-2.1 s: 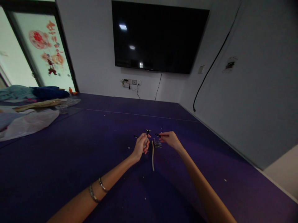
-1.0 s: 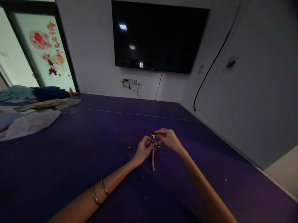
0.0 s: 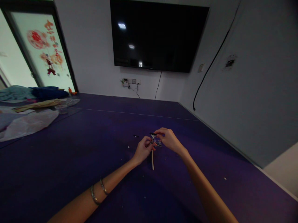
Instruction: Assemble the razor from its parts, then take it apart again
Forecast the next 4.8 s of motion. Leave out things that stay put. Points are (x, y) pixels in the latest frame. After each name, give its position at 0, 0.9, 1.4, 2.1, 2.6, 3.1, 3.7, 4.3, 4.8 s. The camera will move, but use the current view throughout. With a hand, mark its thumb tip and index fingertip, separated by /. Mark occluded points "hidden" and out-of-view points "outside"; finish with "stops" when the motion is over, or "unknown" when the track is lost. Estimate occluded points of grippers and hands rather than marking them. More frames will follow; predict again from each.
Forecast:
black and silver razor handle: (152, 142) (152, 143) (151, 142) (145, 136) (148, 139) (147, 147) (147, 149) (147, 151) (147, 151)
small black razor head piece: (153, 134) (153, 134) (153, 131) (144, 126) (149, 130) (147, 141) stops
left hand: (157, 143)/(152, 142) (157, 143)/(155, 141) (156, 141)/(155, 140) (150, 134)/(149, 134) (141, 127)/(144, 133) (133, 123)/(137, 128) (134, 124)/(138, 129) (133, 133)/(135, 134) (135, 136)/(136, 136)
right hand: (158, 135)/(152, 134) (159, 135)/(153, 135) (158, 133)/(154, 130) (144, 144)/(148, 143) (147, 143)/(149, 149) (146, 149)/(147, 154) (146, 151)/(149, 155) (158, 147)/(156, 137) (159, 147)/(157, 137)

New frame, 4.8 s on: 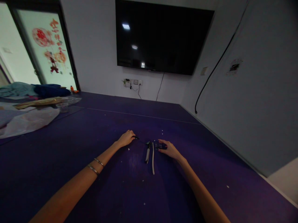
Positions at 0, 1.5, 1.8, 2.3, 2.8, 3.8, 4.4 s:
small black spare piece: (136, 138) (161, 140) (160, 141) hidden hidden hidden hidden
left hand: (135, 137)/(137, 138) (159, 141)/(159, 140) (159, 143)/(160, 135) (157, 150)/(159, 142) (157, 150)/(159, 144) (158, 150)/(159, 146) (155, 139)/(153, 138)
right hand: (160, 150)/(158, 140) (164, 140)/(162, 140) (164, 140)/(162, 140) (163, 144)/(160, 144) (163, 145)/(159, 145) (164, 146)/(159, 145) (170, 143)/(166, 142)

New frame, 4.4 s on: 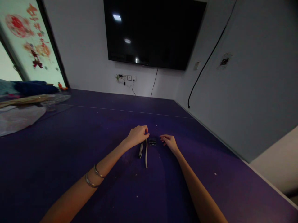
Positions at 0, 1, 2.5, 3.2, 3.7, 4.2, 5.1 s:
black and silver razor handle: (141, 149) (142, 147) (193, 151) (194, 154) stops
small black razor head piece: hidden (141, 139) (185, 142) stops
long beige curved rod: (146, 153) (146, 153) (148, 150) (165, 151) (182, 158) (195, 165) (231, 184)
small pack of dark metal parts: (152, 142) (152, 142) (152, 142) (152, 142) (152, 142) (152, 142) (159, 144)
left hand: (148, 135)/(147, 133) (142, 151)/(139, 153) (148, 154)/(146, 156) (157, 152)/(154, 154) (171, 156)/(165, 156) (152, 145)/(152, 136) (156, 147)/(159, 138)
right hand: (163, 138)/(160, 137) (161, 138)/(159, 137) (191, 149)/(190, 151) (169, 143)/(169, 140) (170, 145)/(171, 141) unknown

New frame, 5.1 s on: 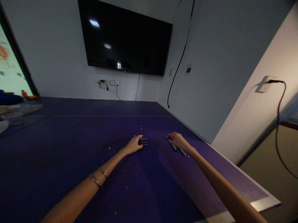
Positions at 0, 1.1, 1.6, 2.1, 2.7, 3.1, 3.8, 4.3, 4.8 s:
small pack of dark metal parts: (144, 142) (182, 142) (180, 142) stops
left hand: (142, 145)/(144, 136) (139, 149)/(139, 144) (139, 149)/(139, 144) (139, 149)/(139, 144) (132, 146)/(132, 140) (110, 142)/(111, 139) (108, 145)/(108, 142) stops
right hand: (169, 141)/(167, 137) (185, 145)/(179, 136) (182, 143)/(176, 136) (183, 143)/(176, 134) (161, 137)/(158, 129) (154, 142)/(150, 137) (172, 144)/(171, 145) (173, 144)/(173, 146) (171, 142)/(171, 143)

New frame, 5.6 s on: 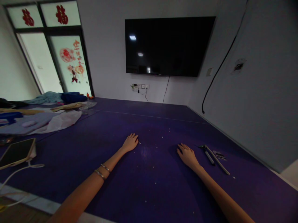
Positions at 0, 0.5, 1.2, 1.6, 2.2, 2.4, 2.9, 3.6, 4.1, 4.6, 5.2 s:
black and silver razor handle: (209, 157) (209, 157) (209, 157) (208, 154) (186, 143) (173, 141) (166, 140) (152, 141) stops
small black razor head piece: (202, 147) (202, 147) (202, 147) (202, 147) (181, 135) (169, 133) (163, 132) (152, 134) stops
long beige curved rod: (217, 160) (217, 160) (217, 160) (217, 160) (217, 160) (217, 160) (217, 160) (217, 160) (217, 160) (211, 152) (162, 142)
left hand: (138, 140)/(138, 136) (138, 140)/(138, 136) (137, 139)/(137, 135) (137, 139)/(137, 136) (161, 141)/(162, 142) (169, 139)/(169, 145) (167, 137)/(165, 144) (153, 140)/(150, 142) stops
right hand: (178, 149)/(178, 145) (178, 150)/(178, 146) (210, 152)/(208, 151) (210, 157)/(209, 158) (188, 146)/(186, 148) (175, 143)/(174, 145) (165, 143)/(166, 142) (207, 153)/(207, 154) (216, 160)/(223, 166) (209, 156)/(212, 161) (161, 143)/(162, 146)

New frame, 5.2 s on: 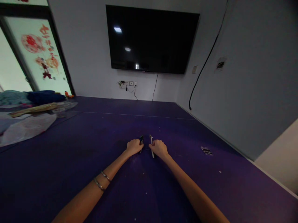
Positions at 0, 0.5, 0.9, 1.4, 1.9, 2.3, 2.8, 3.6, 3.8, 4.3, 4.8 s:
small pack of dark metal parts: (207, 151) (207, 151) (207, 151) (207, 151) (207, 151) (207, 150) (207, 150) (163, 144) (157, 144) stops
left hand: (143, 144)/(140, 146) (144, 144)/(141, 145) (144, 144)/(142, 146) (144, 142)/(141, 145) (138, 137)/(136, 143) stops
right hand: (151, 145)/(153, 148) (149, 146)/(151, 148) (149, 147)/(151, 149) (151, 144)/(153, 146) (203, 150)/(198, 142) (211, 153)/(202, 145) (210, 153)/(202, 147) (164, 147)/(161, 138) (158, 148)/(154, 139) stops

